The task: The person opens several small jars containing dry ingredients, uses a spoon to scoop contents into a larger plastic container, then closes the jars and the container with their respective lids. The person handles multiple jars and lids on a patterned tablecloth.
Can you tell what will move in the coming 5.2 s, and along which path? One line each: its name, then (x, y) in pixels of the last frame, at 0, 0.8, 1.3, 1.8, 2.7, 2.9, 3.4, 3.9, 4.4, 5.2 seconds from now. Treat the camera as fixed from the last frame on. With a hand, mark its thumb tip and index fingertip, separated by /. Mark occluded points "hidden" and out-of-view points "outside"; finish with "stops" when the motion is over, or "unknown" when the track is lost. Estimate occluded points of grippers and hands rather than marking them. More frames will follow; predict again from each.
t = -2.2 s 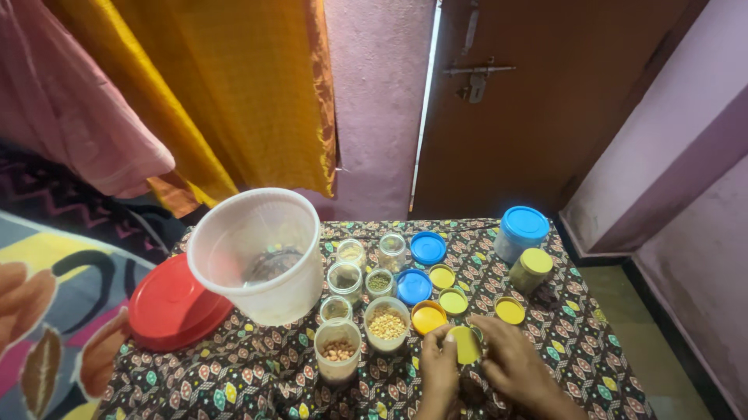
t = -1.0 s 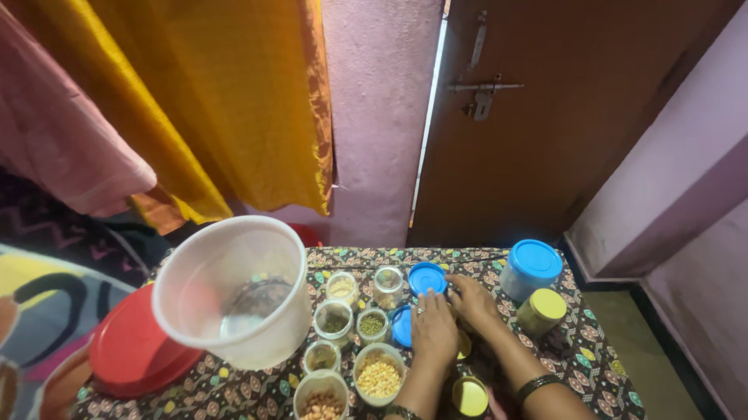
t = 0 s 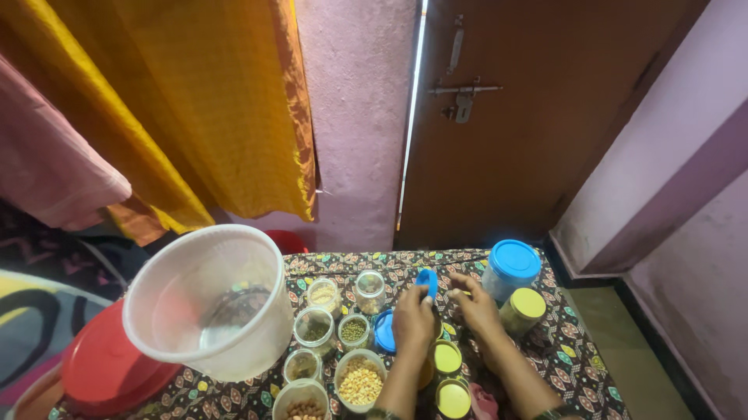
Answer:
light blue lid: (427, 285) (430, 368) (454, 405) outside outside (422, 410) outside outside outside (444, 413)
pink cloth: (483, 402) (483, 402) outside outside outside hidden hidden hidden hidden outside
left hand: (429, 299)/(428, 291) (392, 353)/(411, 344) (423, 378)/(445, 377) (433, 403)/(465, 399) (390, 378)/(422, 387) (395, 379)/(407, 367) (394, 404)/(420, 378) (410, 398)/(451, 398) (407, 380)/(430, 366) (410, 385)/(426, 386)
right hand: (451, 294)/(448, 278) (471, 385)/(471, 353) outside (452, 354)/(438, 363) (481, 391)/(454, 397) (447, 419)/(437, 419) outside outside outside (493, 413)/(504, 385)

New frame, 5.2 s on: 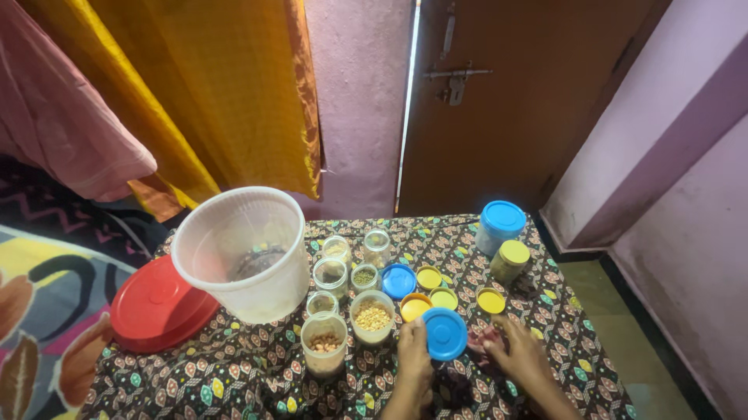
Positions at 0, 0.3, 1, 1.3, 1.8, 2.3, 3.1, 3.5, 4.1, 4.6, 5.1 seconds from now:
light blue lid: (443, 334) (421, 324) (364, 314) (361, 314) (395, 330) (417, 342) (456, 318) (538, 290) stops
plastic jar of yellow lentils: (373, 318) (373, 318) (367, 332) (364, 333) (382, 341) (399, 343) (444, 332) (528, 307) stops
left hand: (414, 317)/(427, 320) (398, 322)/(408, 317) (380, 353)/(351, 341) (382, 353)/(355, 335) (358, 332)/(388, 323) (376, 323)/(392, 313) (405, 319)/(435, 322) (510, 302)/(518, 299) (522, 294)/(518, 285) (447, 292)/(450, 282) (366, 331)/(365, 319)
right hand: (484, 341)/(493, 320) (424, 357)/(418, 303) (369, 339)/(365, 300) (363, 343)/(364, 301) (400, 371)/(397, 299) (427, 380)/(411, 304) (450, 350)/(471, 297) (519, 308)/(564, 287) (525, 306)/(566, 282) (503, 298)/(494, 302) (378, 324)/(379, 307)

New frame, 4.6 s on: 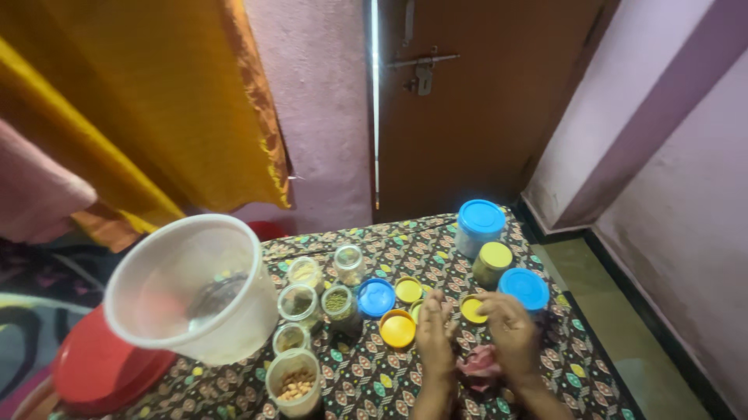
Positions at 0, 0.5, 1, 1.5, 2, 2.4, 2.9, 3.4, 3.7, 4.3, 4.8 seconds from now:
pink cloth: (479, 367) (479, 367) (479, 367) (479, 367) (479, 367) (479, 367) (479, 367) (479, 367) (468, 366) (455, 326) (416, 345)
plastic jar of peanuts: (294, 384) (294, 384) (318, 372) (344, 350) (352, 360) (376, 354) (367, 353) (371, 346) (374, 347) (405, 372) (396, 377)
left hand: (429, 303)/(432, 289) (346, 353)/(346, 337) (352, 378)/(352, 365) (342, 384)/(363, 364) (311, 375)/(342, 356) (336, 366)/(365, 354) (335, 362)/(339, 351) (401, 370)/(349, 333) (405, 365)/(361, 335) (424, 380)/(375, 347) (411, 393)/(364, 351)
right hand: (488, 307)/(480, 310) (355, 350)/(356, 328) (340, 392)/(343, 376) (356, 374)/(360, 357) (410, 357)/(403, 319) (435, 379)/(432, 318) (376, 377)/(373, 323) (399, 368)/(396, 318) (466, 376)/(464, 337) (448, 326)/(442, 316) (436, 316)/(409, 311)

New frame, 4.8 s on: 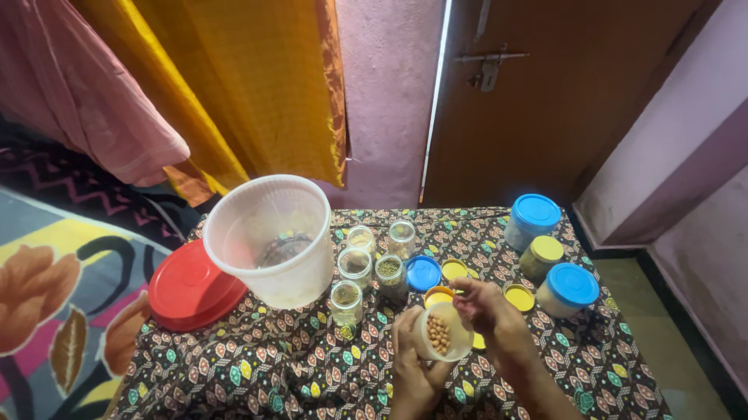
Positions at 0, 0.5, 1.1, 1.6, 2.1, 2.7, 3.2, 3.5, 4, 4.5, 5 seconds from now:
pink cloth: (467, 306) (456, 325) (458, 333) (460, 340) (467, 331) (476, 318) hidden hidden hidden hidden (501, 308)
plastic jar of peanuts: (443, 334) (447, 335) (448, 334) (421, 317) (450, 309) (441, 315) (459, 318) (464, 321) (458, 318) (459, 309) (462, 310)
left hand: (455, 351)/(416, 307) (454, 352)/(425, 312) (451, 346)/(421, 304) (446, 331)/(394, 303) (474, 337)/(435, 299) (468, 332)/(417, 304) (463, 332)/(428, 296) (467, 346)/(441, 301) (483, 347)/(452, 298) (489, 338)/(452, 294) (498, 342)/(438, 289)
right hand: (488, 285)/(460, 280) (451, 318)/(450, 301) (453, 323)/(438, 291) (455, 327)/(449, 320) (487, 284)/(454, 287) (487, 290)/(463, 277) (492, 283)/(466, 282) (495, 285)/(463, 289) (491, 289)/(464, 289) (481, 305)/(456, 301) (506, 288)/(487, 281)

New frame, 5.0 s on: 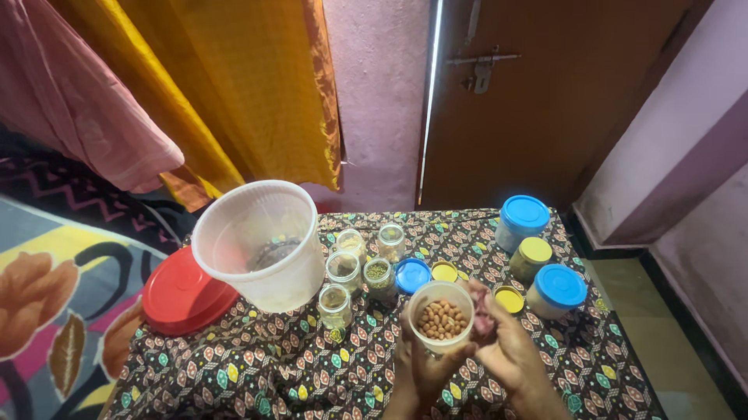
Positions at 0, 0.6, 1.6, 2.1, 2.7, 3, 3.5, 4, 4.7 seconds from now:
pink cloth: (482, 315) hidden hidden (437, 354) (437, 378) stops
plastic jar of peanuts: (442, 318) (438, 326) (431, 329) (392, 327) (396, 334) (397, 332) (399, 330) (398, 336) (401, 338)
dark blue lid: (411, 276) (411, 276) (411, 276) (411, 276) (411, 276) (406, 276) (431, 282) (404, 320) (394, 323)
left hand: (477, 351)/(418, 298) (468, 344)/(424, 305) (458, 355)/(409, 311) (420, 341)/(378, 312) (418, 348)/(372, 318) (415, 348)/(370, 319) (414, 349)/(373, 318) (419, 345)/(373, 316) (421, 347)/(379, 316)
right hand: (489, 295)/(470, 287) (465, 335)/(442, 333) (456, 344)/(438, 347) (446, 347)/(442, 353) (411, 299)/(413, 289) (404, 294)/(409, 287) (448, 266)/(442, 263) (419, 299)/(411, 298) (395, 346)/(395, 299)

